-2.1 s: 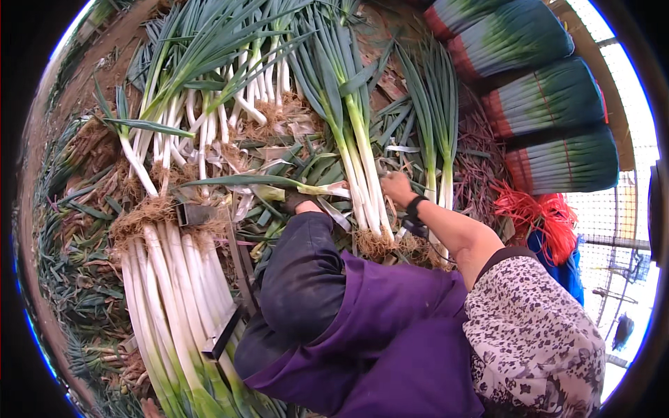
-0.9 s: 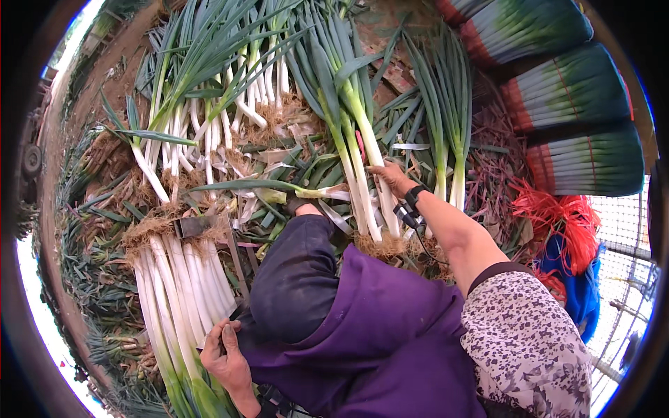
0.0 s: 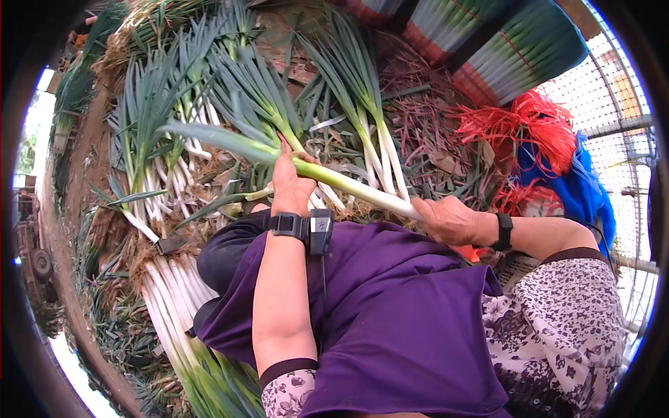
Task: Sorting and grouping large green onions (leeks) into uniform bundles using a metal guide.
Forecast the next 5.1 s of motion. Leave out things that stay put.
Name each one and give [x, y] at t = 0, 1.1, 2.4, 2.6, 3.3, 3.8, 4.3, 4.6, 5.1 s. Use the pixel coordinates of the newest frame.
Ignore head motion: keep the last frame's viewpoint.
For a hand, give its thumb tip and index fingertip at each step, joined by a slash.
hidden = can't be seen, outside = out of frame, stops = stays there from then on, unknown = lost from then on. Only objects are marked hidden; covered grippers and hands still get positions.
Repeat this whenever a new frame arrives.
large green onion: [298, 165] [188, 216] [202, 224] [202, 223] [204, 225] [206, 227] stops
left hand: [281, 142]/[294, 151] [178, 218]/[176, 209] [208, 229]/[197, 218] [207, 230]/[196, 218] [209, 236]/[196, 221] [209, 242]/[199, 229] [210, 247]/[199, 233] stops
right hand: [423, 227]/[420, 209] [322, 218]/[331, 204] [321, 230]/[325, 218] stops

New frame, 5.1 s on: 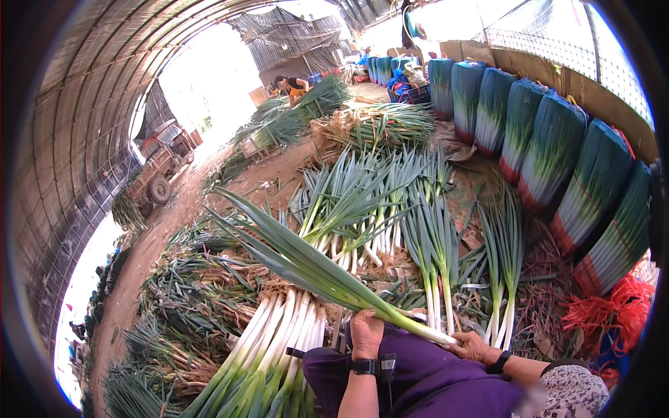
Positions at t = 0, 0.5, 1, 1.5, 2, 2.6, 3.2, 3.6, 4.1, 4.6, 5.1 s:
large green onion: [368, 302] [367, 301] [363, 304] [327, 315] [296, 348] [289, 359] [292, 359] [301, 361] [303, 365] [291, 370] [285, 381]
left hand: [372, 312]/[370, 297] [370, 308]/[368, 294] [372, 296]/[368, 297] [288, 306]/[300, 290] [240, 351]/[248, 325] [238, 362]/[247, 338] [248, 360]/[261, 348] [250, 352]/[263, 354] [251, 356]/[261, 358] [243, 362]/[251, 356] [285, 391]/[273, 388]
right hand: [446, 347]/[450, 343] [444, 348]/[450, 344] [449, 345]/[450, 324] [453, 310]/[452, 311] [459, 318]/[462, 308] [411, 340]/[410, 329] [426, 323]/[422, 313] [424, 326]/[423, 312] [443, 310]/[447, 310] [469, 310]/[474, 291] [437, 322]/[425, 313]

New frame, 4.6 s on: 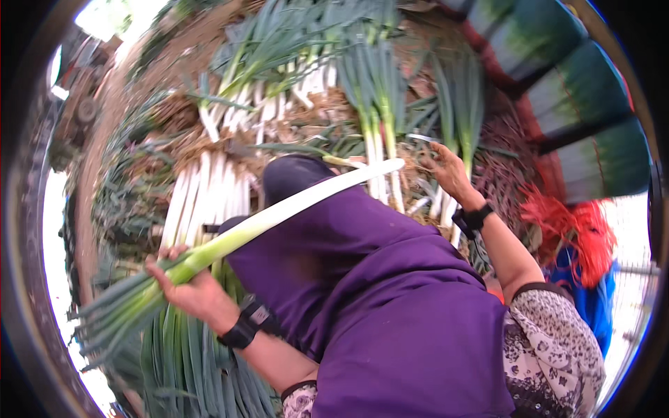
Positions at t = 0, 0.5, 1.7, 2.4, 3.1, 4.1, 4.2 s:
large green onion: [204, 256] [191, 280] [158, 273] [157, 269] [144, 277] [165, 247] [166, 257]
left hand: [148, 265]/[157, 253] [203, 288]/[196, 283] [169, 285]/[161, 290] [171, 283]/[162, 284] [149, 291]/[147, 294] [173, 284]/[165, 276] [175, 289]/[166, 277]
right hand: [425, 167]/[432, 144] [384, 176]/[368, 163] [202, 168]/[197, 173] [201, 172]/[193, 172] [203, 168]/[196, 164] [206, 169]/[205, 168] [203, 173]/[200, 168]

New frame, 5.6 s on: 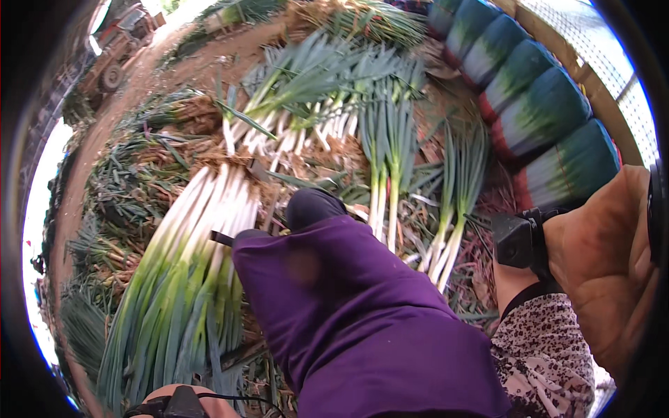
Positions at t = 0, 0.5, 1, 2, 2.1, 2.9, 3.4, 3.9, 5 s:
large green onion: [395, 176] [395, 176] [395, 176] [418, 159] [416, 156] [325, 164] [319, 168] [281, 172] [255, 191]
right hand: [616, 304]/[617, 290] [413, 236]/[412, 235] [398, 250]/[399, 252] [439, 248]/[443, 233] [441, 254]/[446, 235] [416, 230]/[416, 225] [395, 238]/[399, 239] [433, 263]/[439, 262] [383, 247]/[385, 247]

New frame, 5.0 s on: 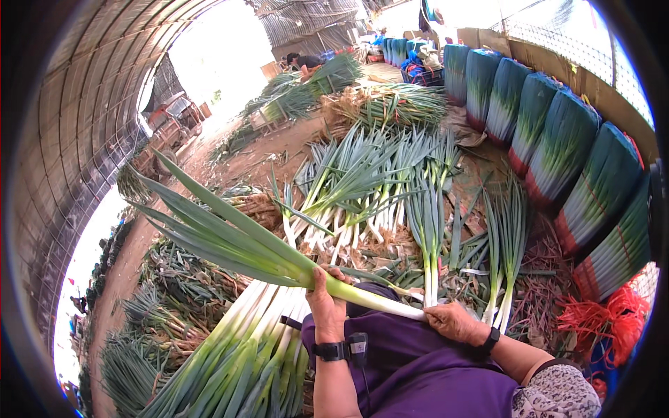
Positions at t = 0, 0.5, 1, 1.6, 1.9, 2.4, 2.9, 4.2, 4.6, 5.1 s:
large green onion: [319, 280] [335, 275] [352, 275] [294, 274] [297, 268] [291, 271] [264, 276] [233, 387] [261, 382] [233, 368]
outer onion leaf with white sheath: [235, 217] [261, 211] [330, 205] [545, 272] [546, 295] [522, 301] [526, 281] stops
left hand: [315, 269]/[325, 266] [314, 254]/[325, 247] [339, 259]/[337, 252] [259, 258]/[283, 260] [266, 246]/[288, 252] [263, 245]/[282, 257] [232, 252]/[253, 263] [231, 386]/[231, 387] [265, 381]/[251, 366] [230, 364]/[216, 345]
right hand: [429, 318]/[432, 318] [410, 287]/[410, 291] [367, 267]/[372, 260] [541, 305]/[543, 307] [541, 317]/[545, 314] [487, 328]/[487, 326] [516, 342]/[517, 341] [354, 275]/[345, 275] [356, 274]/[345, 274] [312, 263]/[304, 262]

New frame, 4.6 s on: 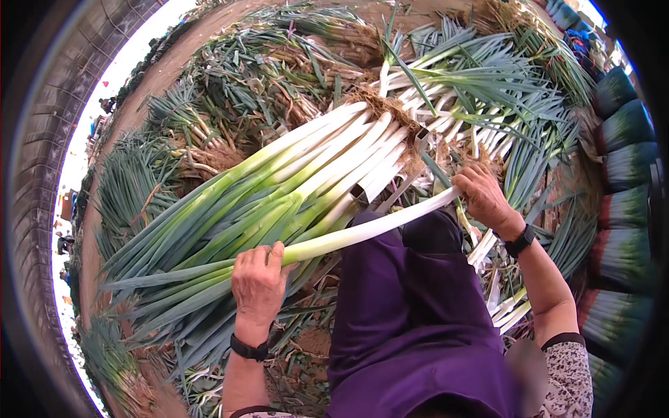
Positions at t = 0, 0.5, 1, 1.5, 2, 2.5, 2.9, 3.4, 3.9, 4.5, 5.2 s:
large green onion: [277, 256] [248, 225] [248, 211] [254, 218] [252, 227] [248, 215] hidden hidden hidden hidden hidden
large green onion: [505, 218] [505, 218] [505, 218] [505, 218] [505, 218] [505, 218] [505, 218] [505, 218] [508, 214] [542, 226] [521, 189]
left hand: [288, 268]/[280, 244] [251, 230]/[242, 198] [256, 205]/[248, 187] [261, 210]/[254, 197] [243, 191]/[237, 178] [239, 194]/[234, 185] [222, 186]/[223, 180] [249, 186]/[242, 176] [349, 207]/[350, 211] [423, 162]/[420, 158] [527, 142]/[524, 154]
right hand: [466, 192]/[457, 184] [421, 140]/[413, 132] [368, 123]/[361, 118] [364, 123]/[361, 121] [359, 126]/[358, 116] [357, 128]/[358, 111] [447, 222]/[440, 218] [468, 249]/[471, 254] [463, 238]/[462, 246] [518, 277]/[518, 275] [520, 307]/[517, 302]

